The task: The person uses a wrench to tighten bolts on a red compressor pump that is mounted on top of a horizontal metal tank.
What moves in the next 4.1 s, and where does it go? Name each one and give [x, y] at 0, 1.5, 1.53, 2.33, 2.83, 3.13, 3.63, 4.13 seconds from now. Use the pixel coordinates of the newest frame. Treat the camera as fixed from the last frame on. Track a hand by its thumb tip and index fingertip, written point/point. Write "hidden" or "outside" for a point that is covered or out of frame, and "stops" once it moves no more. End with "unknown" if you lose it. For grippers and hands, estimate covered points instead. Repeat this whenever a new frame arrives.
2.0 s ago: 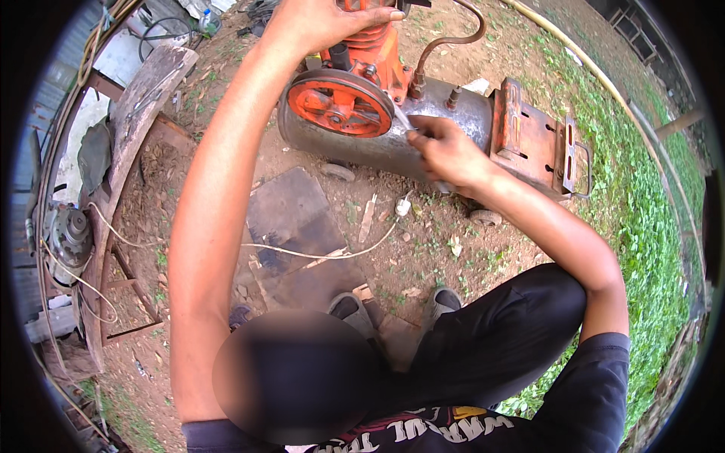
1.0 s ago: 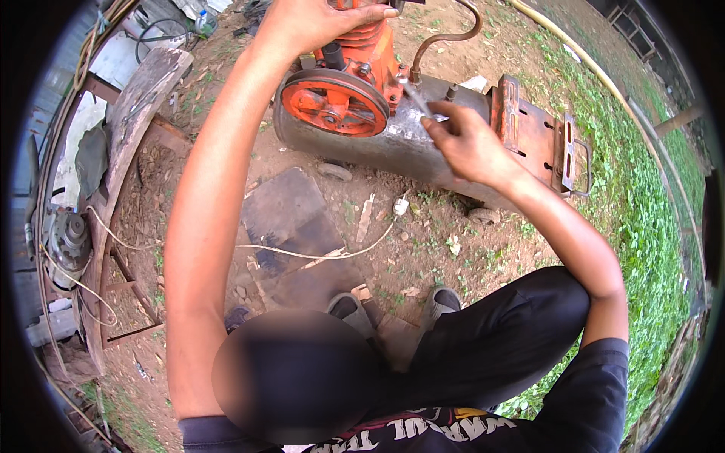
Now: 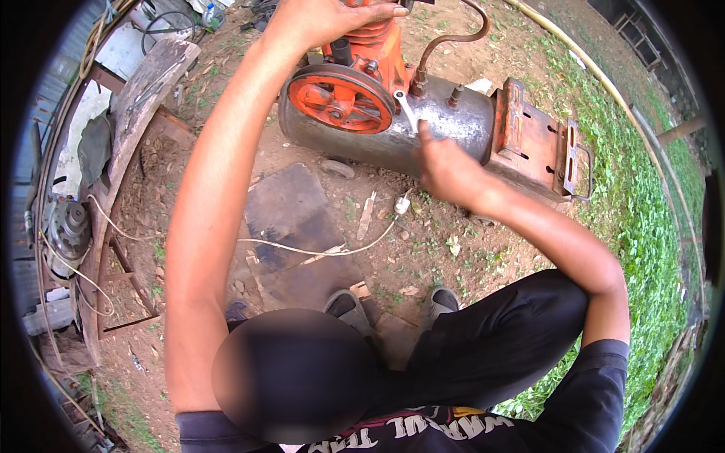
silver combination wrench: [413, 121] [424, 101] [426, 99] [436, 106] [416, 130] [436, 82] [435, 103] [411, 126]
right hand: [424, 153]/[422, 126] [425, 134]/[422, 134] [432, 126]/[431, 120] [459, 117]/[454, 106] [417, 161]/[417, 141] [463, 108]/[463, 101] [461, 113]/[458, 104] [427, 151]/[424, 135]

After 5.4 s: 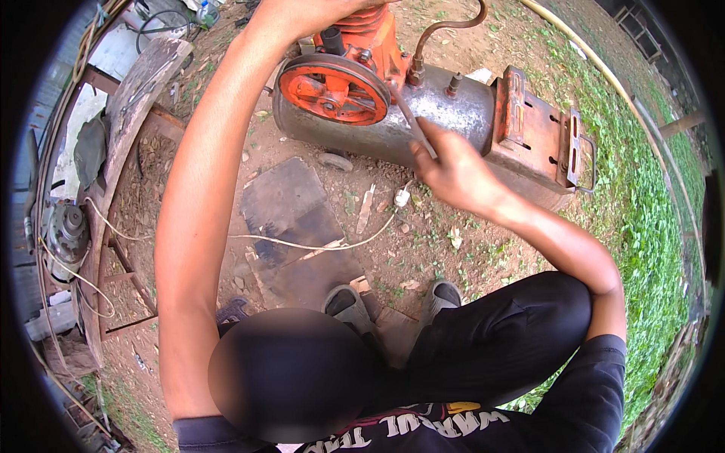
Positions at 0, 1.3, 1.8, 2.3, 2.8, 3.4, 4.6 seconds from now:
silver combination wrench: [412, 121] [417, 113] [444, 86] [440, 94] [411, 65] [403, 65] [429, 90]
right hand: [424, 145]/[420, 128] [426, 126]/[433, 147] [465, 106]/[462, 107] [459, 113]/[463, 108] [403, 88]/[407, 80] [398, 87]/[403, 81] [430, 91]/[444, 105]

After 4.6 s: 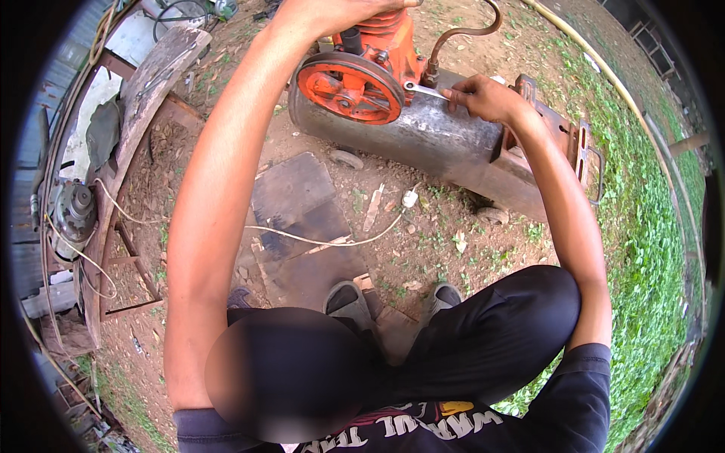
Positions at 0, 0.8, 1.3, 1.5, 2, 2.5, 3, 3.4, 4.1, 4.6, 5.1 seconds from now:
silver combination wrench: [438, 94] [408, 125] [446, 100] [439, 94] [413, 106] [441, 99] [420, 119] [431, 105] [434, 108] [439, 109] [453, 102]
right hand: [439, 96]/[453, 110] [392, 136]/[390, 136] [461, 116]/[453, 97] [470, 113]/[449, 89] [421, 140]/[422, 113] [477, 121]/[451, 94] [424, 147]/[423, 119] [457, 132]/[443, 105] [452, 141]/[449, 123] [459, 130]/[468, 131] [468, 119]/[476, 131]

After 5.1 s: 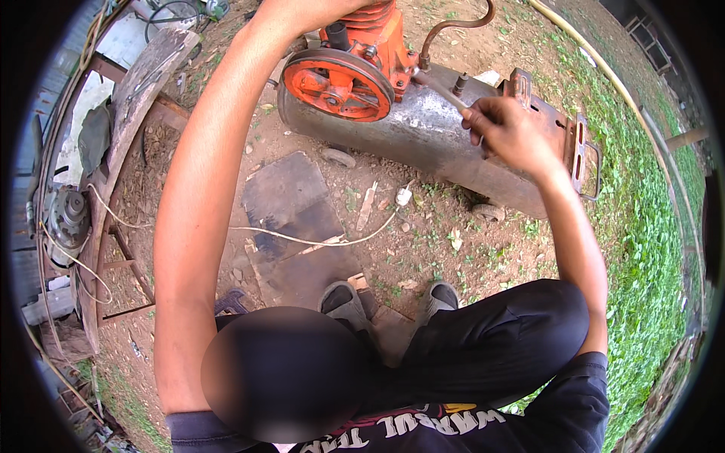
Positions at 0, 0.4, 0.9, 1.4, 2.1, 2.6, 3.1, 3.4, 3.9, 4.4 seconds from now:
silver combination wrench: [449, 96] [436, 111] [410, 124] [449, 92] [406, 124] [455, 91] [435, 117] [406, 125] [442, 114] [457, 68]
right hand: [465, 113]/[472, 126] [443, 118]/[437, 139] [407, 126]/[398, 141] [469, 95]/[475, 117] [405, 135]/[395, 145] [479, 90]/[485, 106] [444, 132]/[439, 150] [403, 142]/[399, 153] [453, 131]/[453, 147] [481, 66]/[496, 86]

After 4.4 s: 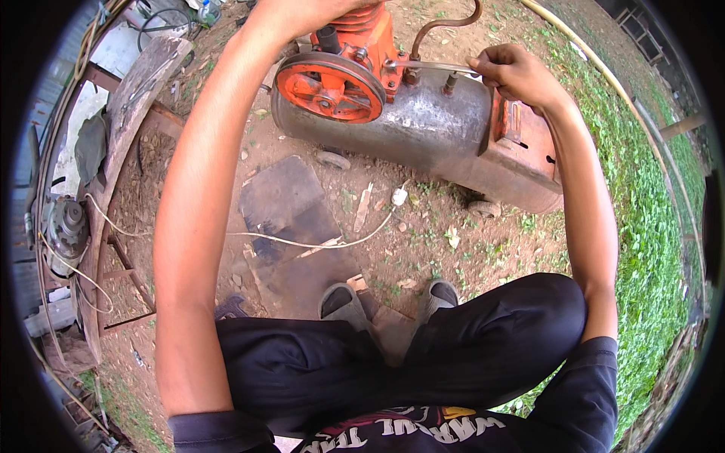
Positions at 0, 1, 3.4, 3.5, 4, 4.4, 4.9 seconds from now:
silver combination wrench: [446, 68] [391, 123] [402, 100] [407, 97] [401, 98] stops
left hand: outside outside [382, 18]/outside stops
right hand: [470, 65]/[486, 83] [381, 140]/[373, 154] [433, 128]/[406, 91] [440, 121]/[411, 89] [401, 141]/[409, 101] [435, 121]/[409, 86] [428, 125]/[406, 87]

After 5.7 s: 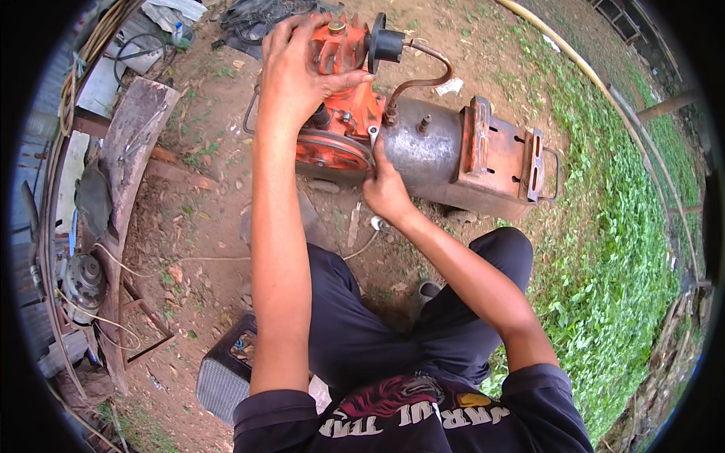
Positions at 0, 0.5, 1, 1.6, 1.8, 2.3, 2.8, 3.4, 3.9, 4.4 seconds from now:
silver combination wrench: [374, 140] [380, 134] [381, 143] [375, 139] [377, 136] [377, 137] [393, 134] [368, 144] [376, 141] [396, 140]
right hand: [369, 176]/[383, 133] [402, 156]/[381, 129] [391, 177]/[390, 144] [383, 184]/[387, 138] [406, 171]/[385, 130] [409, 169]/[385, 131] [412, 164]/[401, 130] [369, 181]/[379, 145] [387, 171]/[383, 136] [408, 166]/[404, 140]

